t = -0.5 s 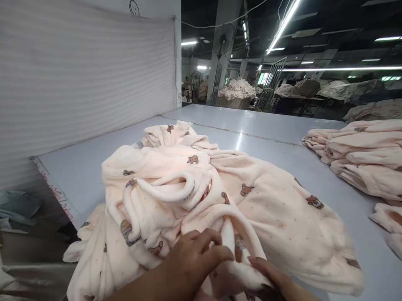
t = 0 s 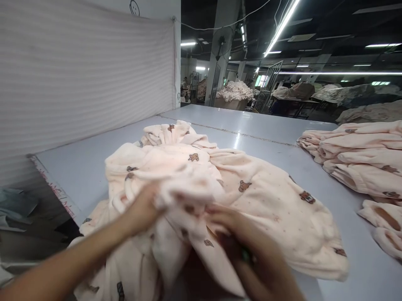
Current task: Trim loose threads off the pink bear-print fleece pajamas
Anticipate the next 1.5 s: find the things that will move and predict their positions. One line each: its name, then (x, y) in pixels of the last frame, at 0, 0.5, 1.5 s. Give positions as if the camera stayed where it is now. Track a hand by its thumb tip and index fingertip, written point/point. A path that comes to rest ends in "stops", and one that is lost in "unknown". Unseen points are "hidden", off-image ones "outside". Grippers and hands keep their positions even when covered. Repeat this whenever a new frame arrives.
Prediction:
bundle of pink bear-print fleece pajamas: (198, 209) (175, 184) (171, 182)
small thread snips: (246, 256) (226, 192) (227, 191)
left hand: (185, 198)/(185, 195) (122, 133)/(125, 141) unknown
right hand: (221, 231)/(208, 220) (225, 192)/(228, 192) (229, 198)/(227, 185)

